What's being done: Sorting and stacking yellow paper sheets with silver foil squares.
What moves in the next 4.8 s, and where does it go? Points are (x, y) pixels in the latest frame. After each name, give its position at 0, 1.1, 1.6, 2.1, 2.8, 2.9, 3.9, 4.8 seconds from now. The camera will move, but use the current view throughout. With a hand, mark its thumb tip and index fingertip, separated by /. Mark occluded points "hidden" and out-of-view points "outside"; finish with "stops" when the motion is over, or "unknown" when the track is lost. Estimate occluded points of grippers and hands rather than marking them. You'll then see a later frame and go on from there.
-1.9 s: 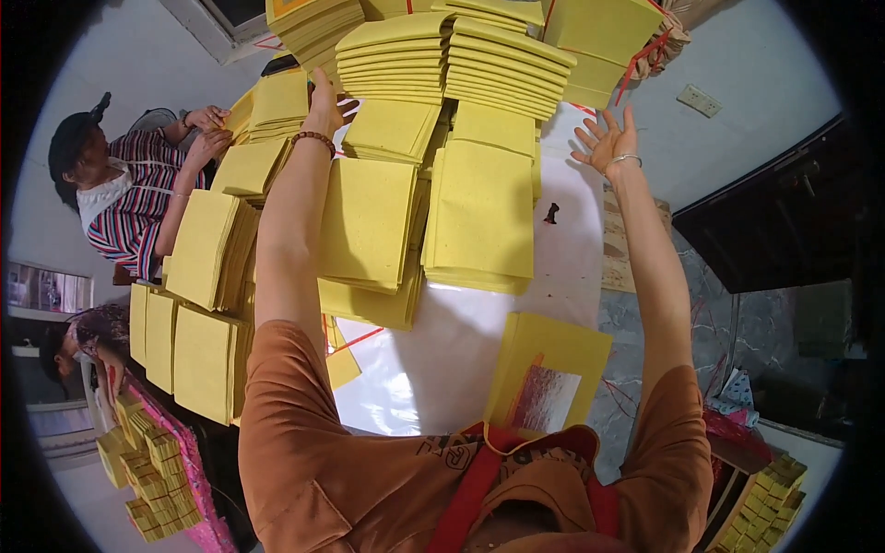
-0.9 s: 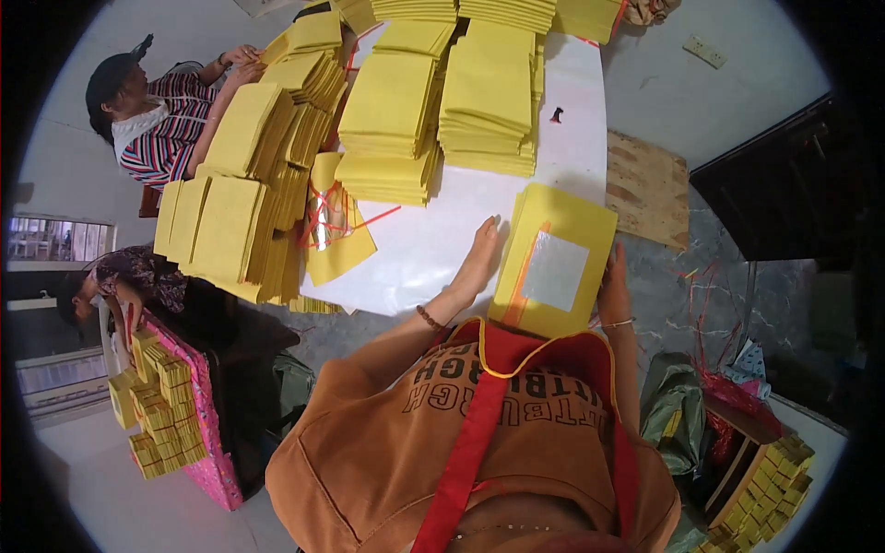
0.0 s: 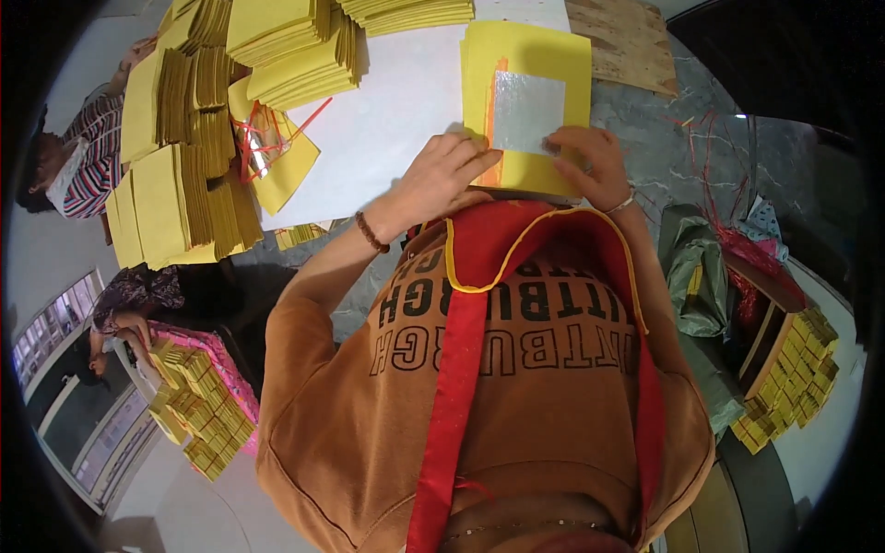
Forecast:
yellow paper sheets with silver foil square: (527, 108) (527, 107) (530, 99) (523, 116) (515, 107) (516, 104) (521, 109) (400, 107)
left hand: (486, 194)/(497, 155) (479, 145)/(482, 147) (468, 139)/(489, 123) (465, 139)/(463, 132) (463, 109)/(459, 102) (468, 107)/(463, 92) (516, 161)/(530, 124) (398, 133)/(409, 99)
right hand: (561, 163)/(557, 142) (591, 135)/(567, 123) (572, 146)/(569, 132) (558, 161)/(558, 148) (556, 125)/(580, 103) (556, 124)/(580, 102) unknown

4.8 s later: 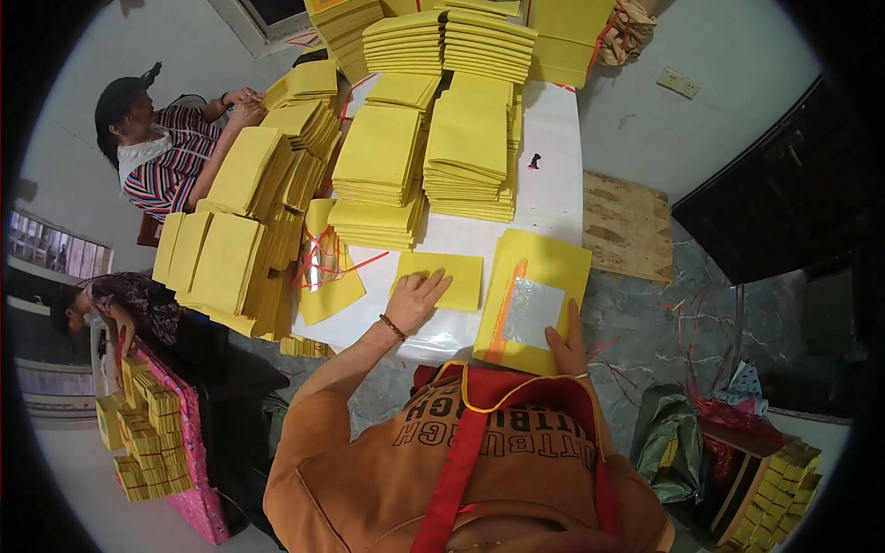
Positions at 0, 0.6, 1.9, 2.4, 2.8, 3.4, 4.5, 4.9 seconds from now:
yellow paper sheets with silver foil square: (532, 301) (532, 301) (532, 301) (532, 301) (533, 297) (534, 297) (536, 302) (539, 319)
left hand: (431, 300)/(448, 276) (448, 312)/(450, 281) (502, 309)/(510, 299) (509, 343)/(517, 334) (499, 361)/(516, 341) (503, 337)/(504, 334) (487, 312)/(509, 310) (493, 323)/(487, 320)
right hand: (549, 332)/(568, 303) (550, 333)/(569, 304) (549, 332)/(568, 304) (549, 332)/(569, 303) (552, 325)/(572, 297) (580, 329)/(559, 321) (567, 340)/(573, 321) (556, 350)/(557, 338)

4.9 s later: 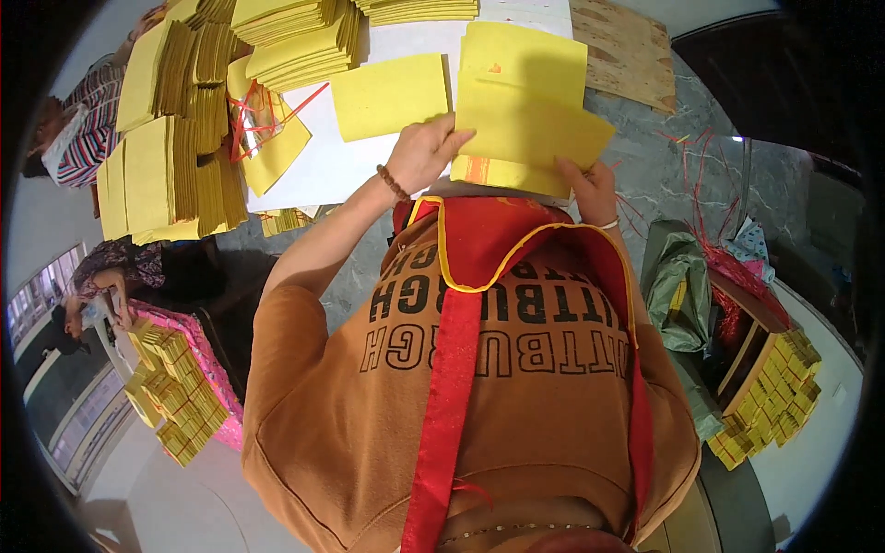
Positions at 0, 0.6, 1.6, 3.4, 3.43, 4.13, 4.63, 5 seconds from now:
yellow paper sheets with silver foil square: (530, 127) (518, 118) (515, 115) (390, 100) stops
left hand: (470, 134)/(462, 133) (466, 120)/(459, 84) (508, 146)/(533, 115) (469, 175)/(481, 155) (469, 174)/(480, 155) (473, 162)/(475, 151) (471, 157)/(488, 151) (460, 185)/(490, 157)
right hand: (556, 166)/(556, 151) (553, 139)/(567, 116) (566, 154)/(584, 129) (573, 149)/(555, 146) (577, 147)/(556, 146) (587, 147)/(555, 145) (561, 159)/(557, 139) (565, 154)/(563, 128)

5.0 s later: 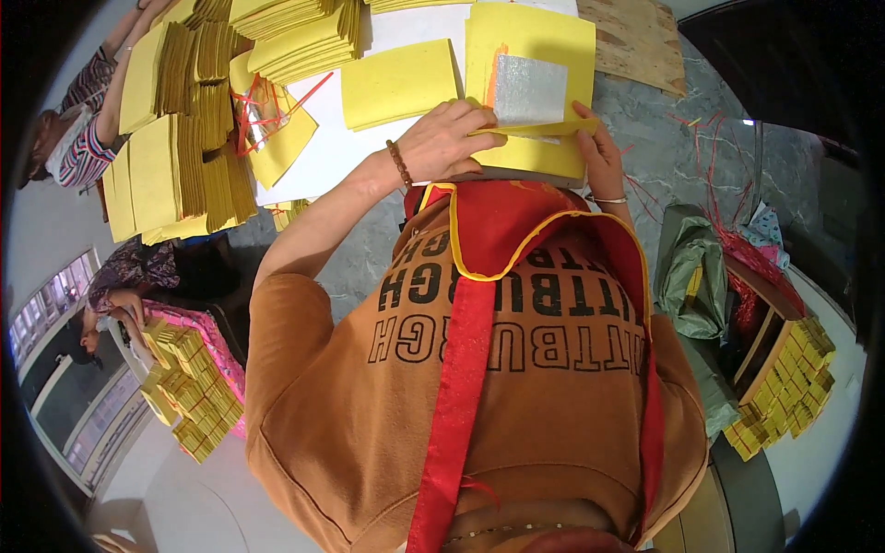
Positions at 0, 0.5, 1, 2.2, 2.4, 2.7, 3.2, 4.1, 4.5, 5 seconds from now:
yellow paper sheets with silver foil square: (530, 84) (529, 83) (529, 83) (534, 83) (530, 83) (533, 98) (531, 103) (526, 93) stops
left hand: (472, 167)/(501, 138) (480, 161)/(499, 137) (480, 137)/(487, 132) (499, 144)/(517, 105) (475, 128)/(496, 103) (460, 112)/(501, 100) (471, 116)/(468, 114) (524, 146)/(532, 100) (522, 157)/(536, 117) (514, 123)/(534, 93)
right hand: (578, 133)/(574, 108) (580, 131)/(575, 109) (580, 130)/(574, 109) (575, 137)/(575, 118) (574, 138)/(575, 120) (579, 138)/(585, 127) (571, 128)/(575, 115) (563, 111)/(581, 97) (553, 130)/(567, 104) (592, 124)/(595, 104)

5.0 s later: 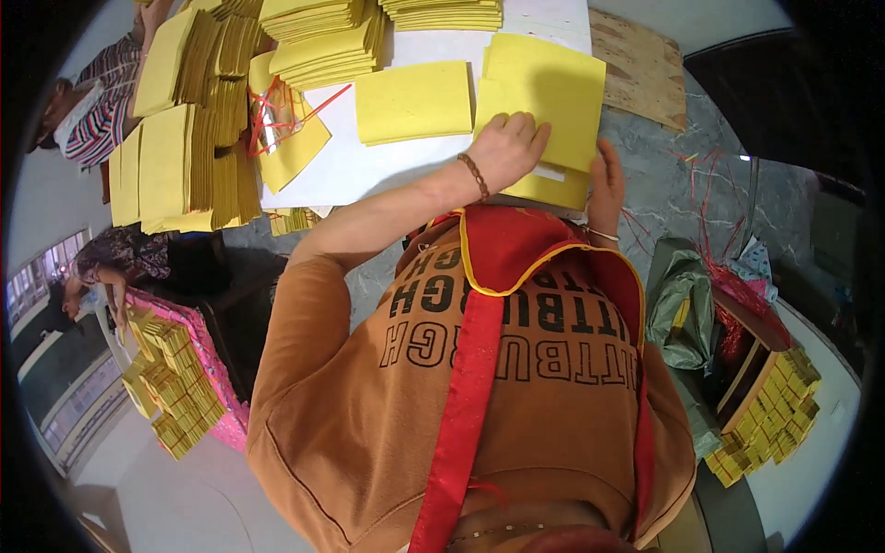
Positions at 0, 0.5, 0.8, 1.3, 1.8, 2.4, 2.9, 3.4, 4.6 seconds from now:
yellow paper sheets with silver foil square: (536, 126) (414, 103) stops
left hand: (523, 152)/(544, 125) (404, 128)/(420, 98) (422, 136)/(421, 100) (437, 134)/(431, 105) (493, 184)/(498, 169) (493, 157)/(494, 155) (489, 158)/(494, 161) (492, 157)/(495, 161) (490, 166)/(488, 171)
right hand: (597, 158)/(601, 139) (600, 158)/(604, 141) (592, 164)/(596, 146) (553, 179)/(558, 163) (579, 166)/(568, 156) (602, 163)/(574, 152) (597, 166)/(573, 151) (559, 188)/(570, 151) (558, 193)/(573, 145)

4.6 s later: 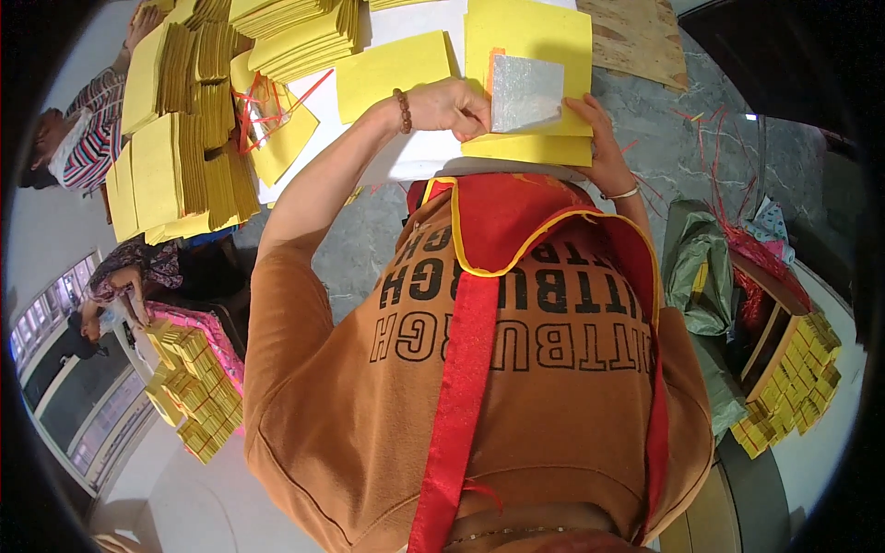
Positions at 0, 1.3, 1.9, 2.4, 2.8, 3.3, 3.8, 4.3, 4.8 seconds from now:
left hand: (481, 132)/(480, 137) (475, 148)/(484, 127) (473, 118)/(487, 113) (481, 121)/(489, 118) (478, 116)/(476, 115) (477, 127)/(479, 128) (489, 115)/(495, 102) (484, 160)/(519, 126) (489, 135)/(505, 118)
right hand: (558, 154)/(567, 104) (564, 144)/(567, 104) (571, 137)/(567, 105) (572, 122)/(569, 102) (568, 127)/(572, 102) (565, 132)/(566, 103) (571, 109)/(572, 97) (569, 119)/(571, 101) (579, 117)/(577, 98)

